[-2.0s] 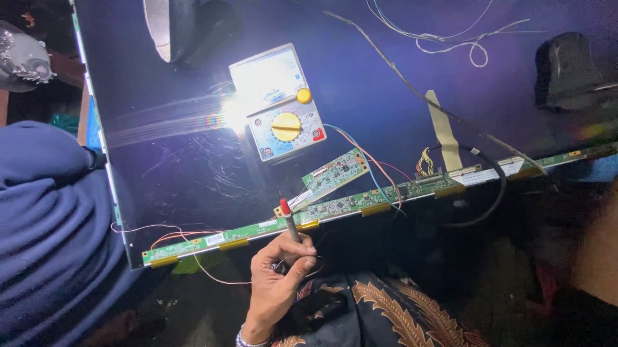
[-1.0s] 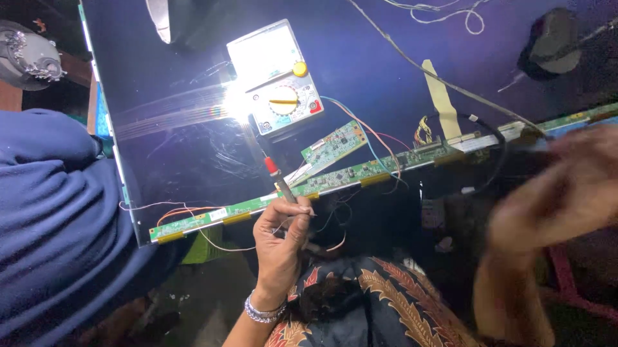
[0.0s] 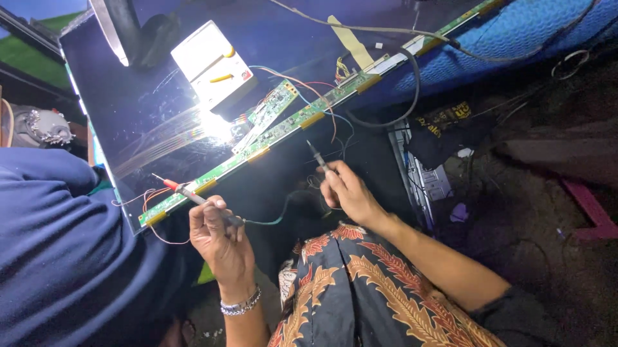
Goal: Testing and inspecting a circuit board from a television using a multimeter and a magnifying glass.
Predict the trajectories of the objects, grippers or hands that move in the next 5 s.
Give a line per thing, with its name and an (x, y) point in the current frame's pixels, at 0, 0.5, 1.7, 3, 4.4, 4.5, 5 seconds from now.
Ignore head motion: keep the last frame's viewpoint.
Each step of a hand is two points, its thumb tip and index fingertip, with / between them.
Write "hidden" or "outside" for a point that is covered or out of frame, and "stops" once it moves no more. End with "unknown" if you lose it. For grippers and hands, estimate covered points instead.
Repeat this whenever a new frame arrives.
red-tipped multimeter probe: (196, 199) (199, 201) (242, 168) (301, 104) (218, 163) (239, 148) (299, 107)
black-tipped multimeter probe: (322, 162) (336, 150) (321, 143) hidden (327, 159) stops
thin pink jumper wire: (159, 237) (156, 239) (171, 204) (163, 177) (135, 226) (134, 222) (177, 186)
left hand: (207, 211)/(211, 211) (214, 214)/(219, 214) (258, 189)/(258, 192) (257, 147)/(254, 148) (214, 190)/(214, 188) (210, 181)/(209, 180) (254, 145)/(249, 130)
right hand: (328, 173)/(317, 172) (335, 158)/(326, 147) (316, 163)/(314, 147) (294, 97)/(286, 86) (206, 149)/(198, 134) (220, 132)/(214, 113) (276, 102)/(281, 93)

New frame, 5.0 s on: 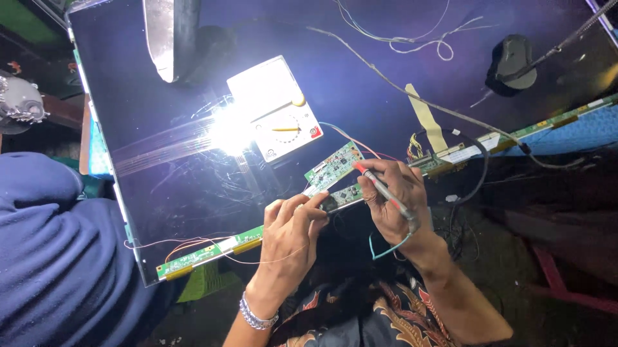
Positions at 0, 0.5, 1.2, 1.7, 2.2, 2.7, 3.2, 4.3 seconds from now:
red-tipped multimeter probe: (384, 191) (387, 183) (392, 177) (391, 175) (393, 176) (391, 175) (390, 173) (411, 221)
thin pink jumper wire: (229, 257) (226, 249) (221, 249) (222, 247) (220, 247) (218, 242) (188, 208) (223, 209)
left hand: (319, 216)/(323, 204) (311, 208)/(314, 193) (311, 209)/(312, 197) (311, 207)/(313, 194) (311, 207)/(313, 198) (311, 208)/(313, 203) (305, 208)/(304, 207) (338, 193)/(345, 194)
right hand: (359, 180)/(362, 166) (356, 173)/(357, 166) (362, 167)/(357, 166) (361, 166)/(354, 165) (359, 168)/(354, 166) (361, 168)/(356, 168) (358, 166)/(355, 168) (376, 210)/(381, 194)

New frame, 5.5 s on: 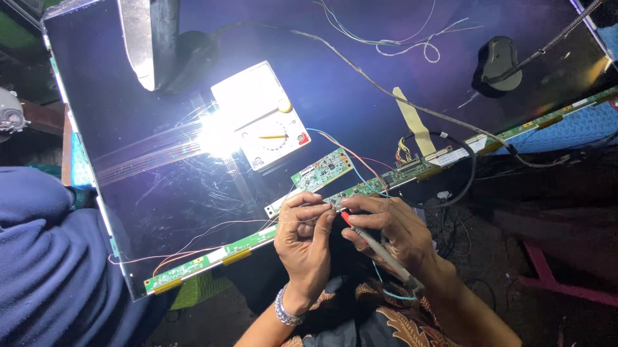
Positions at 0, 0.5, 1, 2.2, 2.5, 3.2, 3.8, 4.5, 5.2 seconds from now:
red-tipped multimeter probe: (380, 251) (376, 255) (378, 257) (385, 251) (394, 241) (385, 244) (372, 245) (372, 245) (379, 240)
right hand: (344, 234)/(352, 222) (343, 241)/(352, 225) (345, 242)/(353, 228) (352, 233)/(355, 222) (361, 231)/(364, 215) (350, 226)/(359, 211) (341, 231)/(350, 216) (341, 231)/(350, 217) (347, 225)/(352, 214)

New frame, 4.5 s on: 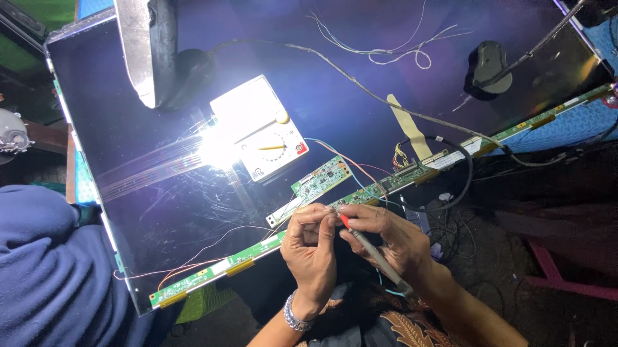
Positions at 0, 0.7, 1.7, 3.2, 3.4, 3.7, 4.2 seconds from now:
red-tipped multimeter probe: (372, 251) (379, 245) (370, 220) (375, 217) (379, 217) (379, 220) (369, 215)
thin pink jumper wire: (218, 241) (219, 246) (228, 232) hidden hidden (210, 237) (214, 237)
left hand: (330, 216)/(329, 217) (333, 216)/(331, 215) (352, 233)/(339, 199) unknown
right hand: (341, 238)/(349, 223) (347, 232)/(351, 221) (343, 206)/(345, 195) (351, 202)/(354, 191) (352, 205)/(357, 193) (346, 207)/(353, 197) (340, 204)/(345, 194)

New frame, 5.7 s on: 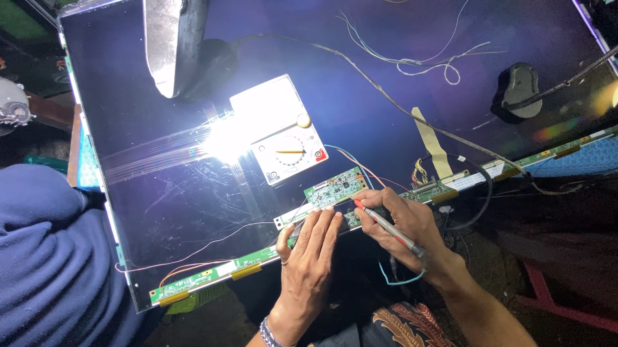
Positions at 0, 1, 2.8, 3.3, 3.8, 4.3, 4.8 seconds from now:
red-tipped multimeter probe: (387, 227) (385, 229) hidden (365, 206) (379, 219) (383, 224) (384, 226)
thin pink jumper wire: (220, 241) (219, 241) hidden hidden (257, 212) (216, 231) (219, 233)
right hand: (357, 217)/(364, 206) (355, 220)/(362, 209) (347, 208)/(356, 202) (350, 206)/(361, 200) (359, 204)/(363, 195) (354, 214)/(359, 201) (353, 212)/(360, 202)

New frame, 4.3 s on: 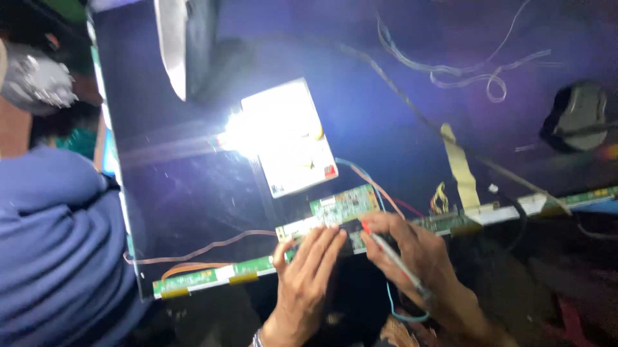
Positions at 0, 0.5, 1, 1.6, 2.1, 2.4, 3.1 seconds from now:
red-tipped multimeter probe: (394, 257) (394, 260) (398, 257) (398, 255) (419, 280) (420, 301) (389, 283)
thin pink jumper wire: (217, 244) (220, 248) (234, 246) (250, 242) (212, 252) (246, 270) hidden
left hand: (331, 254)/(344, 235) (342, 250)/(340, 234) (354, 221)/(355, 230) (354, 224)/(354, 227) (338, 239)/(338, 244) (356, 266)/(359, 265) (225, 256)/(213, 248)
right hand: (364, 240)/(370, 229) (363, 238)/(371, 230) (365, 233)/(380, 229) (367, 236)/(380, 230) (378, 257)/(389, 241) (378, 279)/(370, 250) (364, 275)/(357, 273)

